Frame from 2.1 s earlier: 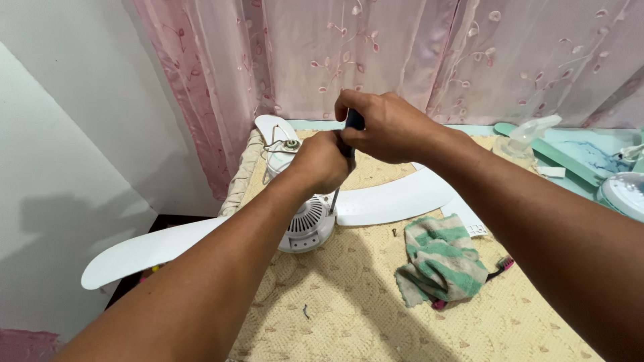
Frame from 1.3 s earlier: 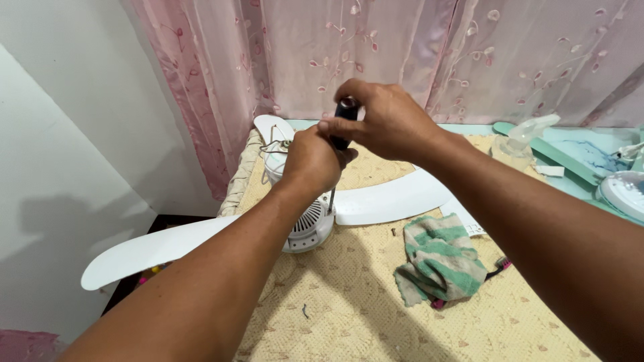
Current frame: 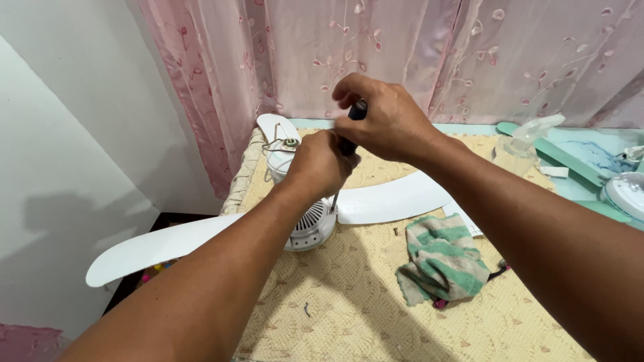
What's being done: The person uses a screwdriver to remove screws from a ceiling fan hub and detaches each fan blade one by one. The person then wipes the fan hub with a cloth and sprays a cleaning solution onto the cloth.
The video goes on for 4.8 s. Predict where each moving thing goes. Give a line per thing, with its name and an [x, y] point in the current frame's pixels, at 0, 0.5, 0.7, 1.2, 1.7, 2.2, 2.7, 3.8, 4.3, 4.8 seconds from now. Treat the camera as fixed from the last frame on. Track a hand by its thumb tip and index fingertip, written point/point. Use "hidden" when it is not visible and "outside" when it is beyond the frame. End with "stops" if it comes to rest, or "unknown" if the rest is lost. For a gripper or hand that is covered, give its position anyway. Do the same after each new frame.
blue-handled screwdriver: [345, 157] [353, 159] [362, 155] [369, 233] [352, 253] stops
white ceiling fan with motor hub: [301, 205] [301, 205] [301, 205] [301, 205] [301, 205] [291, 196] stops
white fan blade: [399, 199] [399, 199] [399, 199] [399, 199] [399, 199] [386, 191] [384, 189] [396, 190] stops
left hand: [359, 160]/[347, 153] [358, 167]/[352, 150] [361, 173]/[357, 164] [352, 247]/[352, 243] [338, 245]/[332, 238] [321, 225]/[322, 213] [314, 225]/[320, 218] [330, 216]/[327, 204] stops
right hand: [336, 124]/[342, 98] [366, 128]/[361, 116] [385, 115]/[379, 109] [404, 216]/[402, 213] [382, 241]/[380, 231] [341, 231]/[335, 189] [337, 231]/[334, 190] [339, 231]/[339, 192] [340, 232]/[339, 192] [341, 236]/[339, 192]

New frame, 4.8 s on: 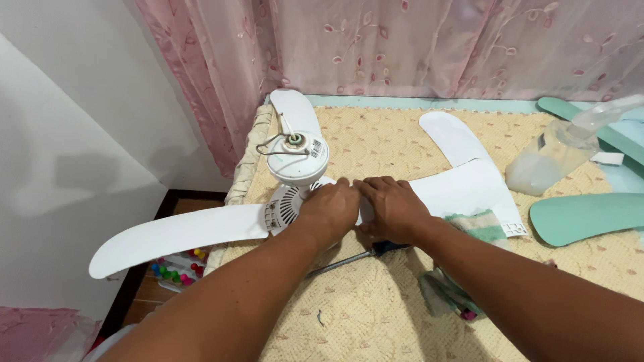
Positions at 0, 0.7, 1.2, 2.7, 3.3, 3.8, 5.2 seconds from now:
left hand: [348, 214]/[346, 200] [345, 212]/[345, 205] [344, 215]/[342, 199] [345, 224]/[343, 206] [349, 211]/[340, 203] [347, 217]/[345, 203] [362, 201]/[357, 202]
right hand: [360, 233]/[358, 182] [361, 232]/[360, 183] [363, 233]/[362, 187] [361, 233]/[358, 183] [357, 234]/[356, 182] [356, 233]/[351, 186] [367, 198]/[358, 203]

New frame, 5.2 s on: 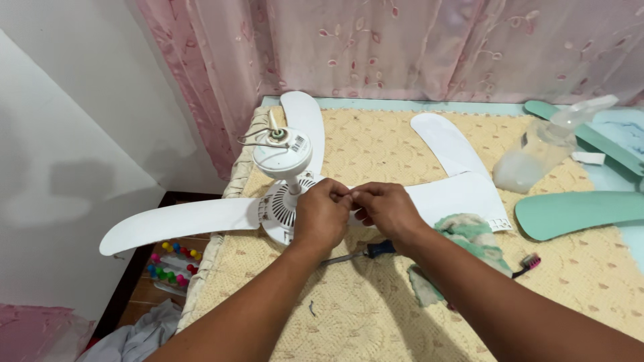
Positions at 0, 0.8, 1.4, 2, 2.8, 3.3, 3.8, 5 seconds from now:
left hand: [352, 196]/[349, 197] [327, 205]/[326, 200] [335, 223]/[331, 210] [329, 224]/[331, 213] [329, 225]/[335, 214] [328, 225]/[334, 214] [326, 219]/[319, 204] [324, 223]/[316, 192]
right hand: [357, 194]/[350, 200] [364, 234]/[370, 236] [344, 221]/[340, 182] [345, 226]/[342, 180] [333, 191]/[343, 193] [334, 189]/[342, 195] [333, 190]/[340, 190] [333, 193]/[345, 197]

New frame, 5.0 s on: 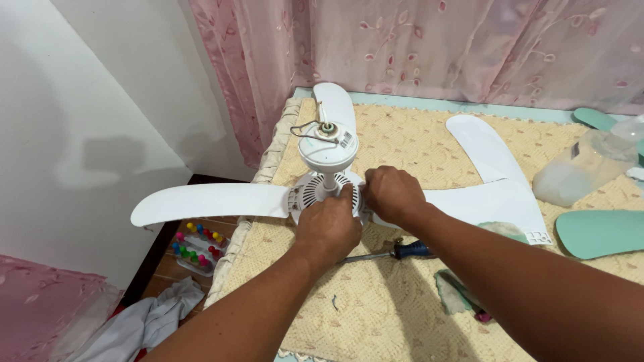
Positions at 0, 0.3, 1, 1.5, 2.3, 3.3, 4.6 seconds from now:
right hand: [364, 190]/[374, 195] [363, 190]/[373, 190] [361, 187]/[364, 185] [359, 186]/[367, 187] [362, 189]/[374, 191] [361, 186]/[365, 187] [357, 186]/[363, 187]

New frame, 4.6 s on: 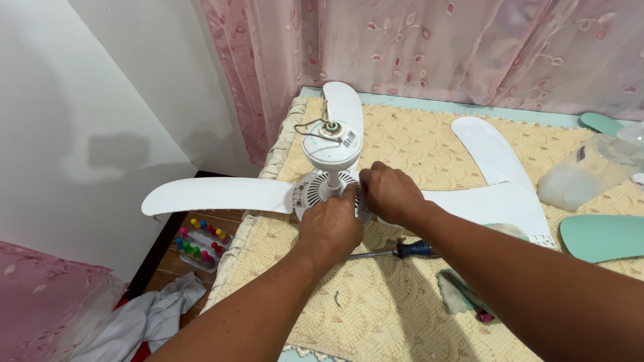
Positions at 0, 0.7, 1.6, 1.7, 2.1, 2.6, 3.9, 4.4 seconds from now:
white fan blade: [456, 204] [456, 204] [456, 204] [456, 204] [456, 204] [456, 204] [465, 168] [501, 154]
left hand: [349, 222]/[350, 187] [352, 222]/[349, 184] [355, 220]/[351, 187] [354, 221]/[349, 187] [355, 222]/[349, 189] [370, 222]/[365, 201] [456, 236]/[432, 218] [486, 246]/[470, 206]
right hand: [362, 187]/[369, 188] [366, 188]/[368, 185] [368, 185]/[379, 188] [367, 184]/[379, 190] [366, 191]/[370, 189] [392, 237]/[390, 237] [466, 205]/[455, 210] [523, 184]/[512, 183]

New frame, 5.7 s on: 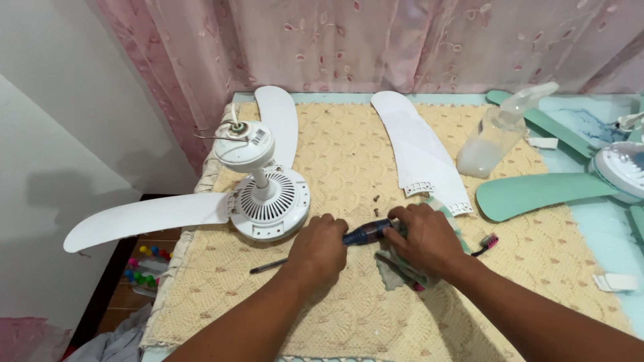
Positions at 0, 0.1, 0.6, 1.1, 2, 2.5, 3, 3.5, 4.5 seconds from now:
blue-handled screwdriver: [343, 240] [339, 243] [339, 245] [347, 223] [344, 314] [344, 314] [337, 283] [361, 248] [364, 220]
white ceiling fan with motor hub: [263, 188] [263, 188] [263, 188] [268, 186] [270, 180] [266, 184] [266, 185] [294, 179] [316, 181]
left hand: [336, 249]/[344, 237] [331, 252]/[338, 243] [329, 222]/[318, 221] [280, 184]/[260, 182] [278, 180]/[263, 177] [271, 183]/[258, 174] [274, 183]/[263, 178] [304, 172]/[294, 177] [285, 212]/[279, 202]
right hand: [387, 232]/[393, 220] [388, 236]/[392, 222] [379, 245]/[373, 224] [388, 200]/[382, 197] [354, 249]/[365, 232] [334, 295]/[347, 272] [335, 288]/[342, 285] [368, 254]/[364, 253] [366, 228]/[368, 226]

